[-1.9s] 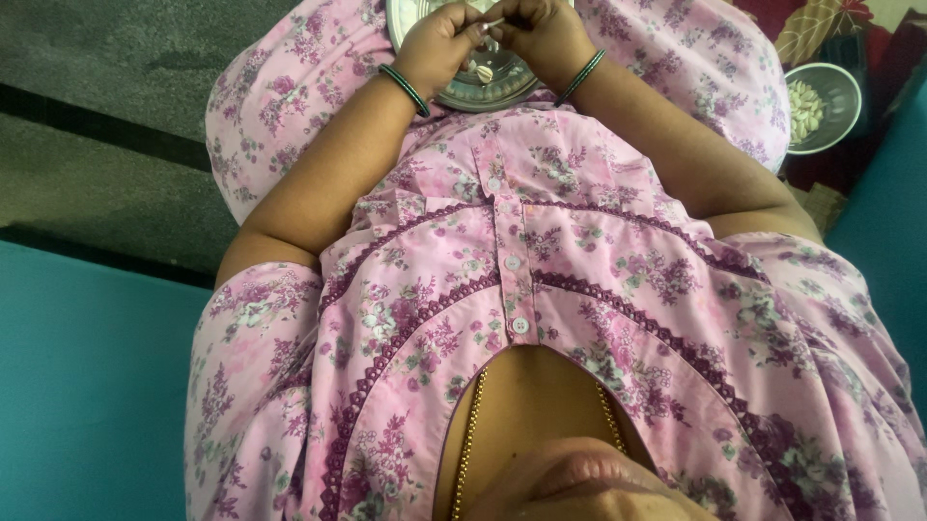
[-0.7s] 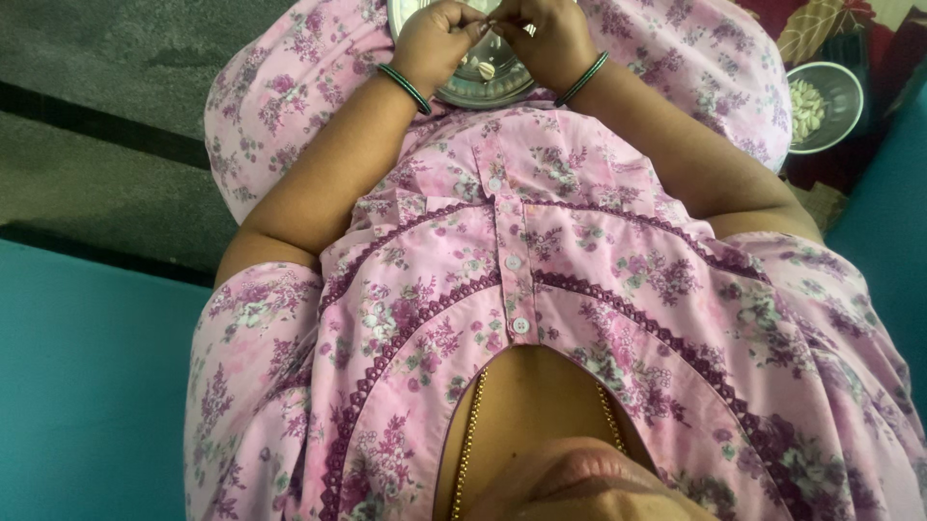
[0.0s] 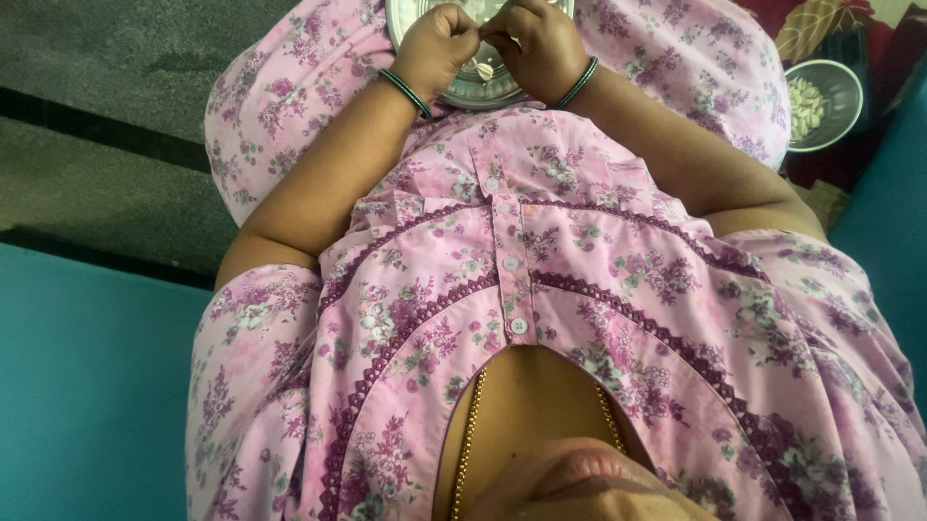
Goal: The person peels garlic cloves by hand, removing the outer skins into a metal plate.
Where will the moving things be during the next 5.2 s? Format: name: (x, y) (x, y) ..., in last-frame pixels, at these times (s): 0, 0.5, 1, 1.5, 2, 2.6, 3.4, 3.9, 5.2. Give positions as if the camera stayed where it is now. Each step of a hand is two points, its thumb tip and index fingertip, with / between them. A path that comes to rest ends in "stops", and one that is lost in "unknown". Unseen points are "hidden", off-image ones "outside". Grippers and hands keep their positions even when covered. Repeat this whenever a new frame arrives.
garlic clove: (481, 32) (499, 9) (489, 28) (490, 23) (480, 24) (499, 6) (485, 11) (487, 17) (489, 23)
left hand: (479, 36)/(477, 37) (475, 26)/(474, 25) (485, 33)/(487, 35) (487, 36)/(487, 38) (475, 34)/(477, 37) (476, 33)/(482, 35) (476, 15)/(486, 23) (478, 19)/(474, 25) (491, 27)/(494, 42)
right hand: (490, 36)/(490, 30) (498, 14)/(497, 20) (497, 25)/(491, 24) (496, 31)/(500, 17) (485, 33)/(485, 28) (500, 15)/(498, 15) (497, 17)/(500, 19) (494, 21)/(497, 23) (501, 28)/(494, 27)

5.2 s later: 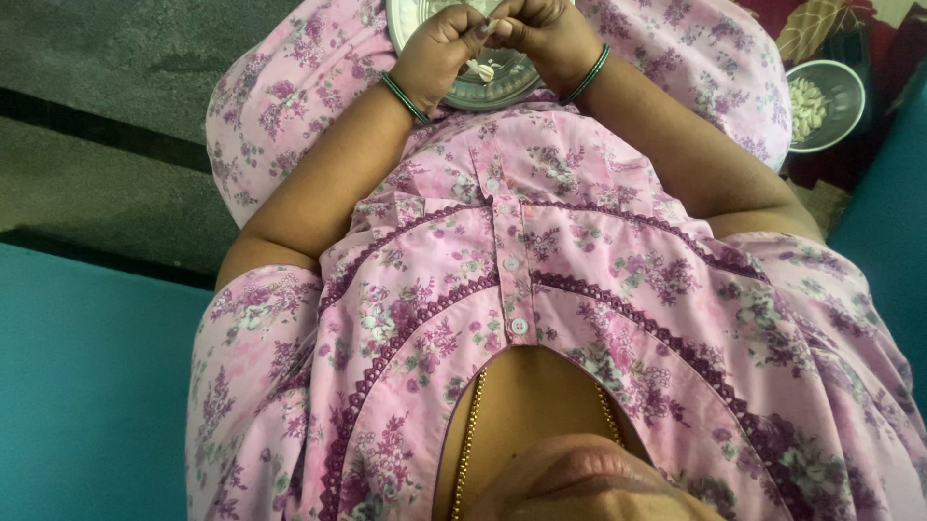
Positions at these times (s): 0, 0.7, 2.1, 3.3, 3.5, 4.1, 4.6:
left hand: (488, 27)/(492, 42) (485, 28)/(490, 38) (468, 14)/(472, 25) (485, 23)/(486, 24) (488, 28)/(479, 23) (489, 44)/(487, 35) (480, 14)/(485, 8)
right hand: (498, 28)/(492, 27) (487, 21)/(493, 30) (501, 14)/(497, 27) (504, 21)/(501, 12) (507, 29)/(503, 26) (514, 37)/(508, 31) (514, 9)/outside

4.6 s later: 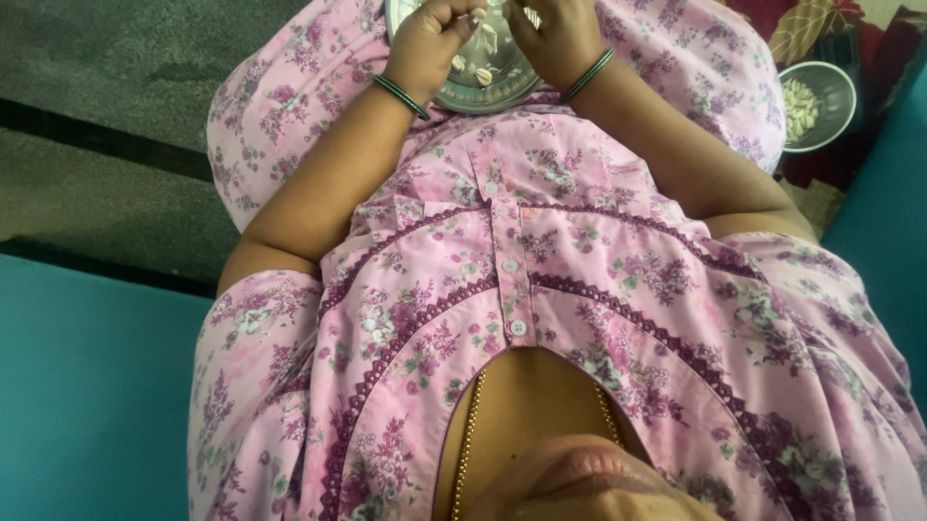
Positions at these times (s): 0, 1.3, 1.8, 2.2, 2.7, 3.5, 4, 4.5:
garlic clove: (477, 14) (487, 19) (487, 28) (478, 24) (496, 9) (483, 19) stops
left hand: (478, 17)/(483, 12) (483, 23)/(487, 24) (483, 30)/(488, 31) (475, 29)/(474, 34) (466, 23)/(464, 29) (479, 24)/(476, 31) (478, 24)/(476, 30) (484, 33)/(487, 34)
right hand: (511, 13)/(514, 4) (487, 29)/(484, 19) (504, 31)/(500, 25) (489, 34)/(488, 24) (512, 3)/(504, 20) (486, 27)/(476, 26) (491, 13)/(488, 20) (492, 27)/(492, 19)

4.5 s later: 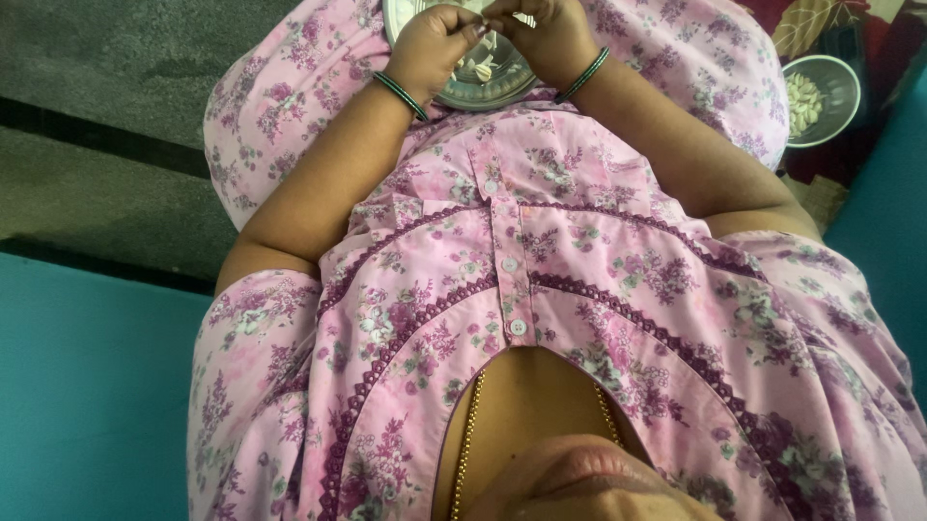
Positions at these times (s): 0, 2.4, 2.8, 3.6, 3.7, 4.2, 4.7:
garlic clove: hidden (436, 8) (458, 14) (482, 13) (483, 11) (474, 8) (480, 18)
left hand: (483, 30)/(487, 31) (447, 11)/(445, 24) (465, 25)/(454, 15) (472, 32)/(472, 8) (473, 22)/(479, 15) (475, 18)/(482, 27) (480, 27)/(484, 28)

